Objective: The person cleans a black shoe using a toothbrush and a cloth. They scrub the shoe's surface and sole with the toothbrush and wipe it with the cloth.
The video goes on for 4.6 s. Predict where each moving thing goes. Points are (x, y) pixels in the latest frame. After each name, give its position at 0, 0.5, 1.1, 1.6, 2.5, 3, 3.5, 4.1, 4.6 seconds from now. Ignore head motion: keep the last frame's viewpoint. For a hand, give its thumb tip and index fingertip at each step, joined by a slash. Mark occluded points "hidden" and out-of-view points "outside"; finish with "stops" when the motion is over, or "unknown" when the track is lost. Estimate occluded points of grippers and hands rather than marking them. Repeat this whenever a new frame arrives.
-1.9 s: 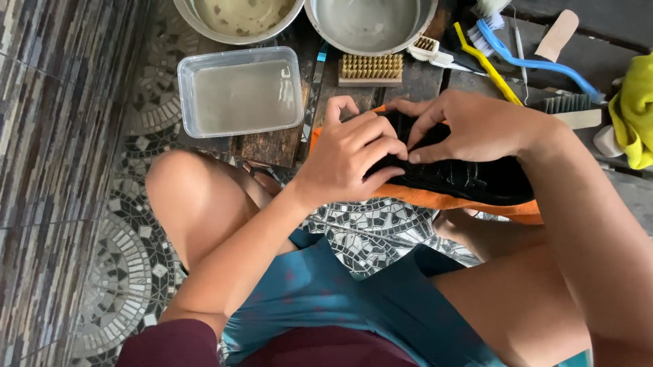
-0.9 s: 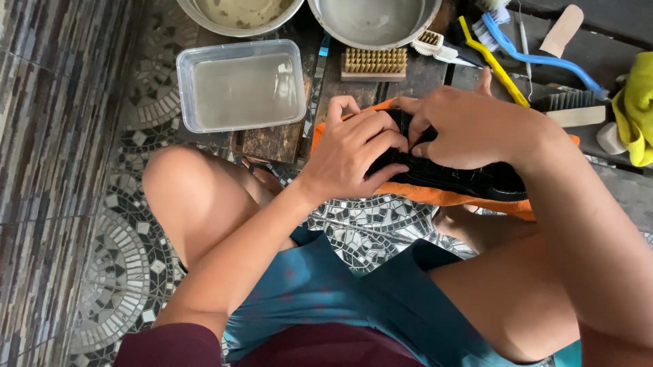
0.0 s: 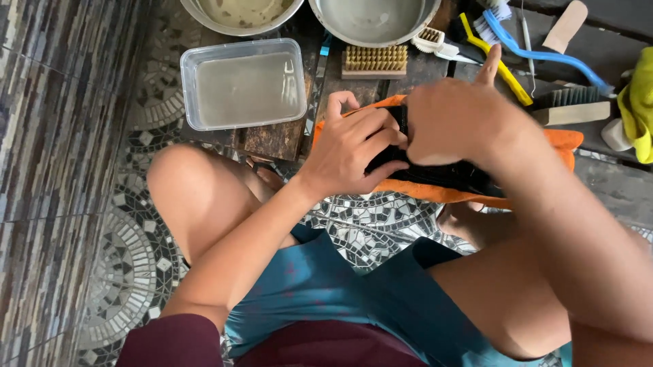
black velcro shoe: (437, 168) (435, 156) (436, 156) (434, 166) (439, 158) (431, 158) (429, 158) (424, 140) (427, 147)
left hand: (414, 159)/(400, 144) (413, 150)/(401, 140) (415, 155)/(399, 141) (414, 156)/(398, 141) (415, 151)/(401, 150) (407, 150)/(396, 166) (408, 146)/(400, 157) (406, 139)/(400, 146) (400, 133)/(396, 146)
right hand: (413, 136)/(433, 134) (422, 144)/(424, 142) (416, 144)/(415, 148) (437, 129)/(419, 143) (413, 138)/(414, 151) (422, 133)/(416, 147) (421, 141)/(415, 149) (430, 157)/(433, 158) (427, 158)/(432, 145)

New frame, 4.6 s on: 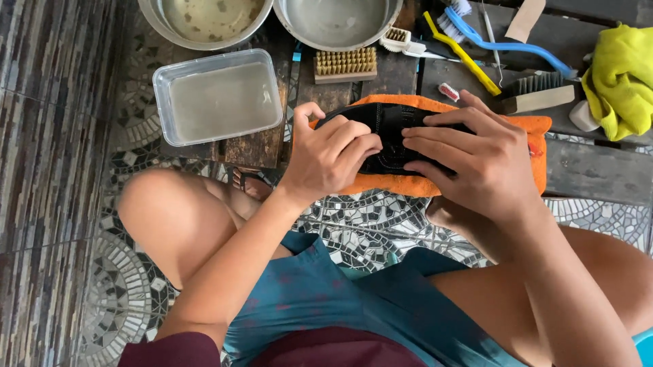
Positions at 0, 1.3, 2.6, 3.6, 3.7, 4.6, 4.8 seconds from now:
black velcro shoe: (402, 143) (418, 128) (416, 145) (417, 148) (416, 148) (432, 142) (433, 137)
left hand: (374, 132)/(373, 144) (364, 144)/(373, 139) (387, 146)/(379, 147) (395, 102)/(392, 102) (401, 105)/(398, 107) (402, 178)/(398, 97) (404, 171)/(395, 98)
right hand: (402, 153)/(406, 140) (393, 140)/(395, 165) (394, 159)/(418, 125) (393, 164)/(413, 132) (393, 166)/(413, 131) (421, 174)/(457, 134) (420, 162)/(466, 135)

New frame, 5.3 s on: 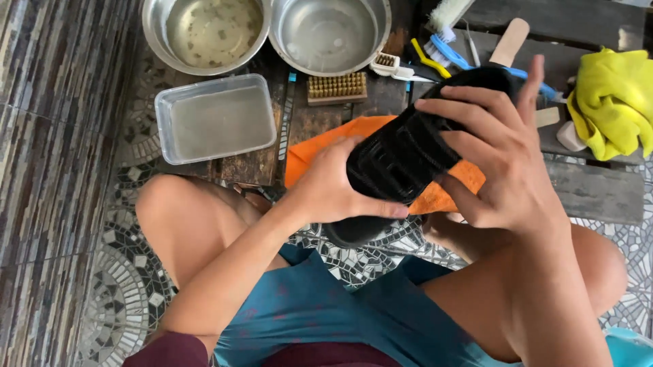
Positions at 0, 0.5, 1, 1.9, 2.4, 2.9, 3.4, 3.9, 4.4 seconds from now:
black velcro shoe: (413, 153) (417, 146) (396, 134) (392, 140) (388, 140) (393, 136) (393, 124) stops
red toothbrush: (440, 127) (440, 127) (440, 127) (440, 127) (500, 126) (434, 50) (421, 17) (431, 38) (429, 79)
left hand: (404, 212)/(385, 153) (379, 169)/(384, 129) (387, 141)/(356, 75) (381, 146)/(355, 80) (379, 148)/(366, 85) (385, 151)/(357, 74) (372, 153)/(358, 68) (381, 152)/(357, 69) (378, 158)/(362, 71)
right hand: (431, 171)/(433, 146) (469, 139)/(474, 148) (448, 118)/(442, 117) (520, 94)/(526, 91) (485, 123)/(492, 119) (466, 80)/(462, 78) (445, 96)/(453, 93) (446, 107)/(454, 114) (420, 138)/(447, 128)

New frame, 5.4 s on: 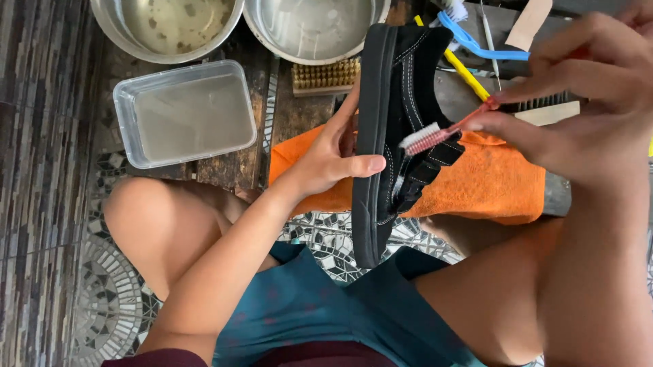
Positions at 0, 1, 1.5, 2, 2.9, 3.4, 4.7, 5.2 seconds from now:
black velcro shoe: (400, 135) (398, 142) (396, 140) (396, 142) (399, 153) (396, 147) (406, 148) (405, 148)
red toothbrush: (474, 114) (446, 160) (452, 153) (432, 191) (480, 138) (461, 144) (486, 161) (517, 126)
left hand: (381, 158)/(368, 71) (379, 170)/(374, 76) (379, 163)/(371, 71) (379, 169)/(378, 82) (373, 193)/(369, 82) (369, 199)/(374, 85) (393, 177)/(373, 74) (390, 174)/(374, 72)
right hand: (464, 126)/(497, 91) (426, 181)/(455, 155) (433, 166)/(462, 143) (418, 203)/(440, 172) (451, 146)/(514, 123) (433, 143)/(483, 131) (449, 146)/(482, 170) (539, 120)/(510, 112)

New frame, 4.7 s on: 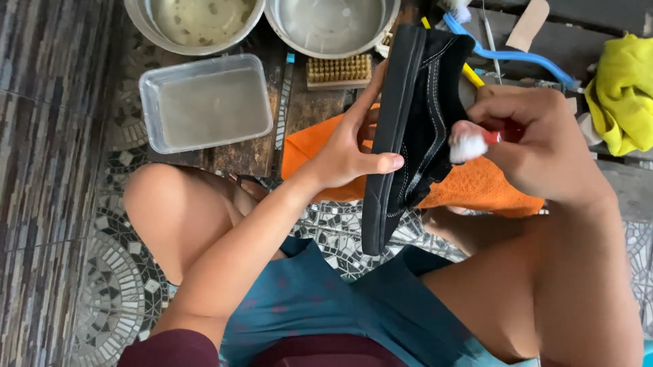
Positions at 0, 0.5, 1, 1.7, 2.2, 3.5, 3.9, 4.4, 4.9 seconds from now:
black velcro shoe: (414, 131) (413, 131) (434, 150) (414, 199) (411, 197) (413, 199) (417, 198) stops
red toothbrush: (490, 137) (518, 102) (514, 107) (519, 119) (490, 159) (480, 153) (492, 142) (482, 154) (496, 124)
left hand: (402, 157)/(384, 63) (400, 154)/(384, 62) (409, 195)/(409, 72) (401, 229)/(418, 149) (403, 216)/(424, 139) (408, 218)/(433, 140) (408, 219)/(432, 142) (409, 217)/(432, 140) (410, 212)/(427, 139)
right hand: (455, 125)/(485, 148) (538, 96)/(511, 95) (522, 103)/(547, 88) (531, 115)/(536, 101) (489, 158)/(508, 142) (462, 167)/(503, 139) (482, 150)/(512, 129) (464, 170)/(498, 148) (470, 124)/(507, 112)

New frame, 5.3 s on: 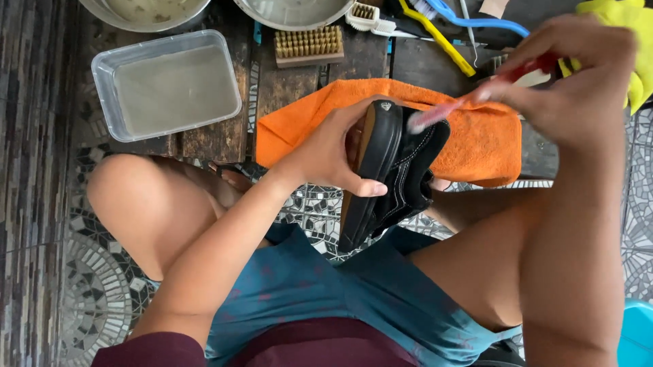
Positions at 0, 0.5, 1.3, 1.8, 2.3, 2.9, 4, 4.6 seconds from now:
black velcro shoe: (392, 169) (391, 174) (413, 161) (405, 56) (426, 66) (427, 77) (462, 159) (450, 125)
red toothbrush: (477, 94) (459, 111) (504, 16) (514, 32) (515, 31) (501, 20) (548, 200) (564, 147)
left hand: (387, 188)/(400, 116) (386, 195)/(406, 115) (402, 197)/(416, 88) (430, 125)/(348, 19) (431, 124)/(378, 39) (426, 123)/(376, 47) (431, 234)/(482, 148) (443, 172)/(453, 92)
right hand: (463, 90)/(503, 75) (452, 121)/(474, 95) (514, 1)/(522, 27) (505, 33)/(517, 37) (504, 33)/(522, 37) (513, 35)/(515, 35) (551, 176)/(570, 181) outside

